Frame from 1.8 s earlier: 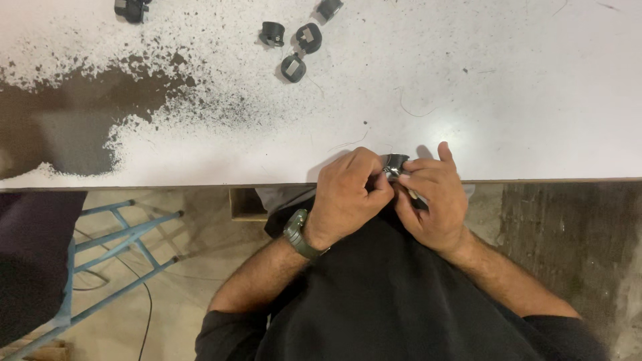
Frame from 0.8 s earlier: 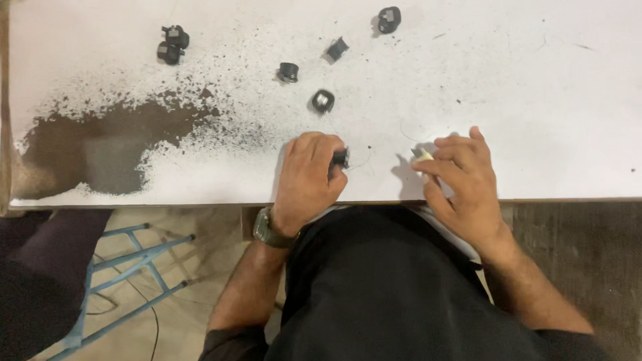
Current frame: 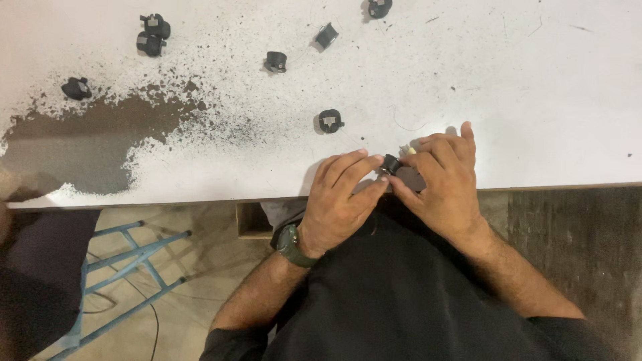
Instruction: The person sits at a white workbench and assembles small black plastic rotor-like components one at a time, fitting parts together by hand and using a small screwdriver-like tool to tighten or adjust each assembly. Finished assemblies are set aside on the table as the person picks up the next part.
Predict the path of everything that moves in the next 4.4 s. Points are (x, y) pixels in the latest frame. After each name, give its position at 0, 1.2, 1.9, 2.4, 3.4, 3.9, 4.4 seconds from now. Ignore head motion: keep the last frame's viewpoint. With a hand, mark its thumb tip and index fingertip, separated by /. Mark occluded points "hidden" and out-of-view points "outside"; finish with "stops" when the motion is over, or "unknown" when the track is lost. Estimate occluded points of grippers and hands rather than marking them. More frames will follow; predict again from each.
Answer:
small cream-handled blade tool: (409, 151) (408, 196) (395, 193) (395, 184) (398, 157) (407, 160) (406, 203)
black plastic rotor-like part: (389, 164) (389, 167) (387, 166) (386, 166) (385, 173) (384, 176) (389, 179)
left hand: (383, 188)/(386, 179) (380, 182)/(381, 180) (376, 180)/(376, 172) (374, 186)/(376, 175) (375, 178)/(376, 170) (369, 183)/(363, 180) (378, 191)/(371, 188)
right hand: (392, 180)/(403, 160) (393, 188)/(400, 183) (393, 193)/(397, 193) (392, 186)/(393, 184) (382, 189)/(390, 166) (391, 191)/(398, 171) (395, 197)/(398, 190)

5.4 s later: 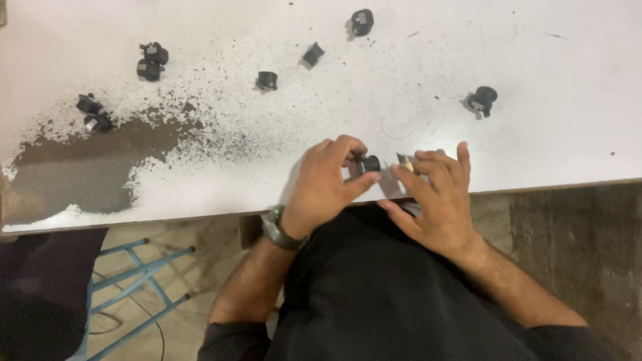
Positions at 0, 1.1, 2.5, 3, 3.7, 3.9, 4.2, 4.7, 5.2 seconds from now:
small cream-handled blade tool: (407, 164) (406, 160) (406, 200) (398, 198) (416, 163) (404, 156) (402, 160) (404, 161) (407, 207)
black plastic rotor-like part: (369, 163) (389, 174) (389, 173) (387, 172) (387, 172) (388, 172) (384, 174) (385, 178) (390, 181)
left hand: (375, 178)/(363, 155) (376, 185)/(371, 181) (382, 186)/(381, 180) (378, 185)/(376, 180) (370, 182)/(364, 162) (378, 177)/(375, 167) (371, 186)/(369, 183) (366, 183)/(362, 182) (378, 190)/(369, 189)
right hand: (389, 203)/(393, 172) (388, 188)/(396, 163) (393, 196)/(397, 188) (395, 197)/(396, 195) (411, 185)/(406, 171) (388, 187)/(393, 162) (386, 188)/(393, 168) (389, 192)/(395, 170) (393, 198)/(397, 192)

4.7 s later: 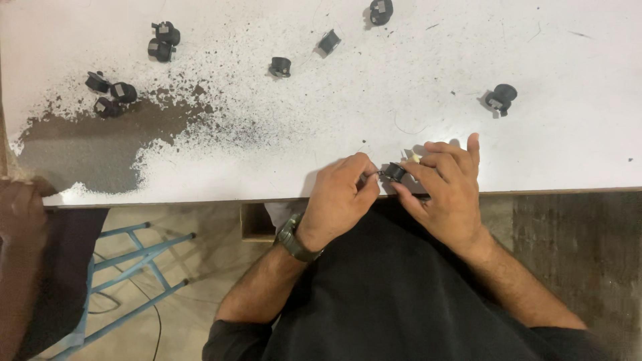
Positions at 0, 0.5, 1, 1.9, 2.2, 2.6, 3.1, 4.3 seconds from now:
small cream-handled blade tool: (414, 157) (415, 203) (476, 144) (409, 155) (413, 159) (421, 175) (414, 200) (406, 198)
black plastic rotor-like part: (394, 172) (397, 176) (453, 128) (489, 95) stops
black plastic rotor-like part: (280, 67) (280, 67) (280, 67) (392, 175) (395, 173) (394, 172) (393, 171) (389, 172)
left hand: (375, 177)/(370, 176) (386, 184)/(377, 183) (354, 145)/(347, 140) (383, 182)/(389, 163) (382, 184)/(389, 176) (383, 184)/(379, 179) (384, 188)/(385, 182) (378, 184)/(376, 177)
right hand: (396, 187)/(404, 165) (400, 194)/(405, 187) (467, 141)/(477, 133) (394, 188)/(399, 163) (396, 188)/(405, 167) (405, 193)/(410, 180) (403, 194)/(405, 187) (396, 194)/(401, 190)

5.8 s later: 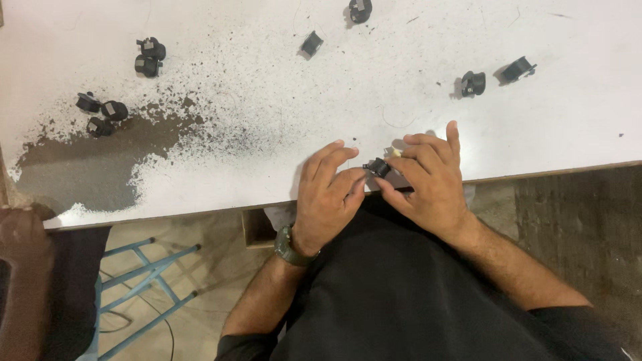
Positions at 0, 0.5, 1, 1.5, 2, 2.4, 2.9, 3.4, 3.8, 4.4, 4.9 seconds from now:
small cream-handled blade tool: (396, 152) (395, 155) (403, 196) (405, 196) (427, 181) (383, 135) (395, 142) (400, 144) (400, 145) (401, 147) (401, 190)
black plastic rotor-like part: (378, 167) (378, 173) (381, 172) (382, 171) (402, 156) (478, 30) stops
black plastic rotor-like part: (311, 43) (311, 43) (311, 43) (311, 43) (311, 43) (311, 43) (372, 158) (381, 162) stops
left hand: (361, 180)/(360, 172) (360, 175)/(357, 167) (372, 181)/(366, 176) (374, 182)/(368, 180) (386, 168)/(383, 164) (327, 46)/(298, 38) (388, 167)/(363, 155) (381, 167)/(367, 169) (343, 179)/(329, 167) (370, 179)/(364, 175) (369, 178)/(366, 171)
right hand: (382, 183)/(388, 161) (384, 186)/(389, 166) (391, 191)/(390, 182) (393, 185)/(393, 183) (415, 169)/(415, 162) (391, 142)/(380, 135) (390, 182)/(391, 150) (389, 176)/(392, 150) (386, 179)/(395, 154) (388, 180)/(396, 157) (392, 187)/(395, 178)

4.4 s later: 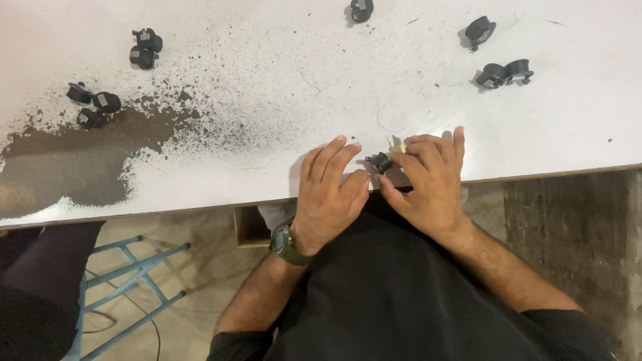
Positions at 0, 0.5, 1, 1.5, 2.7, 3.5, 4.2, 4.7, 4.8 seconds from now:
small cream-handled blade tool: (398, 147) (397, 190) (397, 191) (398, 195) (392, 148) (389, 153) (397, 193) (430, 144) (464, 125)
black plastic rotor-like part: (380, 162) (378, 163) (377, 162) (374, 162) (378, 162) (374, 171) (378, 175) (415, 128) (453, 87)
left hand: (367, 178)/(361, 174) (366, 177)/(363, 170) (367, 179)/(367, 177) (367, 176)/(365, 169) (358, 173)/(359, 165) (356, 177)/(353, 174) (367, 185)/(359, 188) (376, 176)/(372, 165) (367, 143)/(358, 121)
right hand: (384, 180)/(393, 157) (388, 187)/(391, 178) (385, 187)/(387, 177) (388, 187)/(390, 182) (378, 176)/(385, 153) (380, 185)/(383, 162) (386, 189)/(389, 180) (427, 149)/(430, 138) (456, 131)/(464, 119)

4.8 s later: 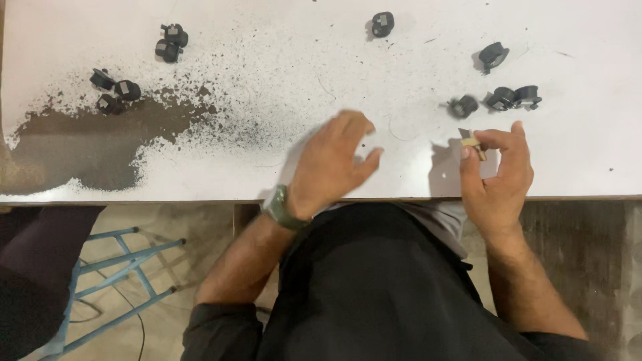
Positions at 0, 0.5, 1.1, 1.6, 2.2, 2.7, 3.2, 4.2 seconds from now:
small cream-handled blade tool: (471, 143) (442, 154) (435, 136) (416, 159) (417, 200) (416, 202) (414, 203) (426, 156)
black plastic rotor-like part: (463, 106) (504, 66) stops
black plastic rotor-like part: (382, 24) (382, 24) (409, 145) (416, 169) (412, 169) (411, 166) stops
left hand: (376, 153)/(369, 131) outside/(354, 19) (388, 160)/(409, 148) (384, 183)/(387, 175) (391, 188)/(392, 177) (394, 187)/(395, 182) (390, 181)/(388, 175) (386, 182)/(384, 163)
right hand: (463, 149)/(472, 137) (441, 160)/(447, 148) (411, 172)/(423, 141) (392, 186)/(407, 166) (408, 195)/(414, 187) (403, 195)/(408, 187) (404, 199)/(410, 194) (405, 190)/(415, 164)

